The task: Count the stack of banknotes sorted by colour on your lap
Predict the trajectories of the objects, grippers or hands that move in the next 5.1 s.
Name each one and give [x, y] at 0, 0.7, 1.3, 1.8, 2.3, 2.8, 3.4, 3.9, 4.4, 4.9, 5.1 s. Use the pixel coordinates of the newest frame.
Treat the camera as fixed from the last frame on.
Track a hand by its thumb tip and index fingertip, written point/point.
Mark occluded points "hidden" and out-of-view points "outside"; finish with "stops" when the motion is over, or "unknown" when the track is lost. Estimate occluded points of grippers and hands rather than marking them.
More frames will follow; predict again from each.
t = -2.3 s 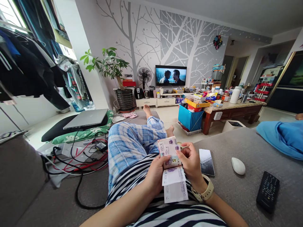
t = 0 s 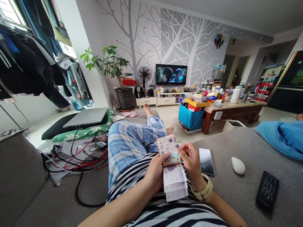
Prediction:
right hand: [178, 147]/[181, 151] [180, 149]/[181, 158] [180, 151]/[181, 159] [180, 151]/[181, 160] [180, 152]/[180, 159] [180, 149]/[181, 156] [180, 147]/[182, 157] [180, 150]/[181, 159] [180, 151]/[181, 159] stops

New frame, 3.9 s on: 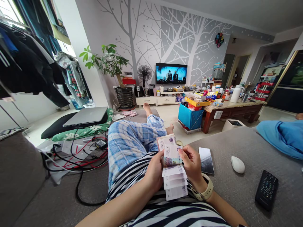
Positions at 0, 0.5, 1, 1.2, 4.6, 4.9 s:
left hand: [168, 150]/[174, 148] [168, 150]/[174, 148] [169, 151]/[173, 149] [169, 151]/[174, 150] [175, 152]/[178, 154] [178, 155]/[178, 155]
right hand: [180, 150]/[181, 158] [180, 150]/[181, 158] [179, 150]/[179, 158] [179, 151]/[179, 158] [238, 218]/outside outside/[237, 216]

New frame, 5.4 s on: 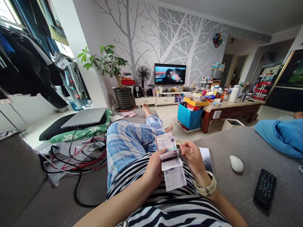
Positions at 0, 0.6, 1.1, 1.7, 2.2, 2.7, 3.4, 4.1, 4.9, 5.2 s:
right hand: [180, 145]/[182, 150] [178, 147]/[180, 154] [177, 150]/[180, 157] [176, 150]/[176, 155] [177, 149]/[176, 157] [179, 149]/[177, 158] [178, 147]/[181, 156] [177, 146]/[179, 153] [177, 149]/[178, 156] [176, 150]/[179, 157]

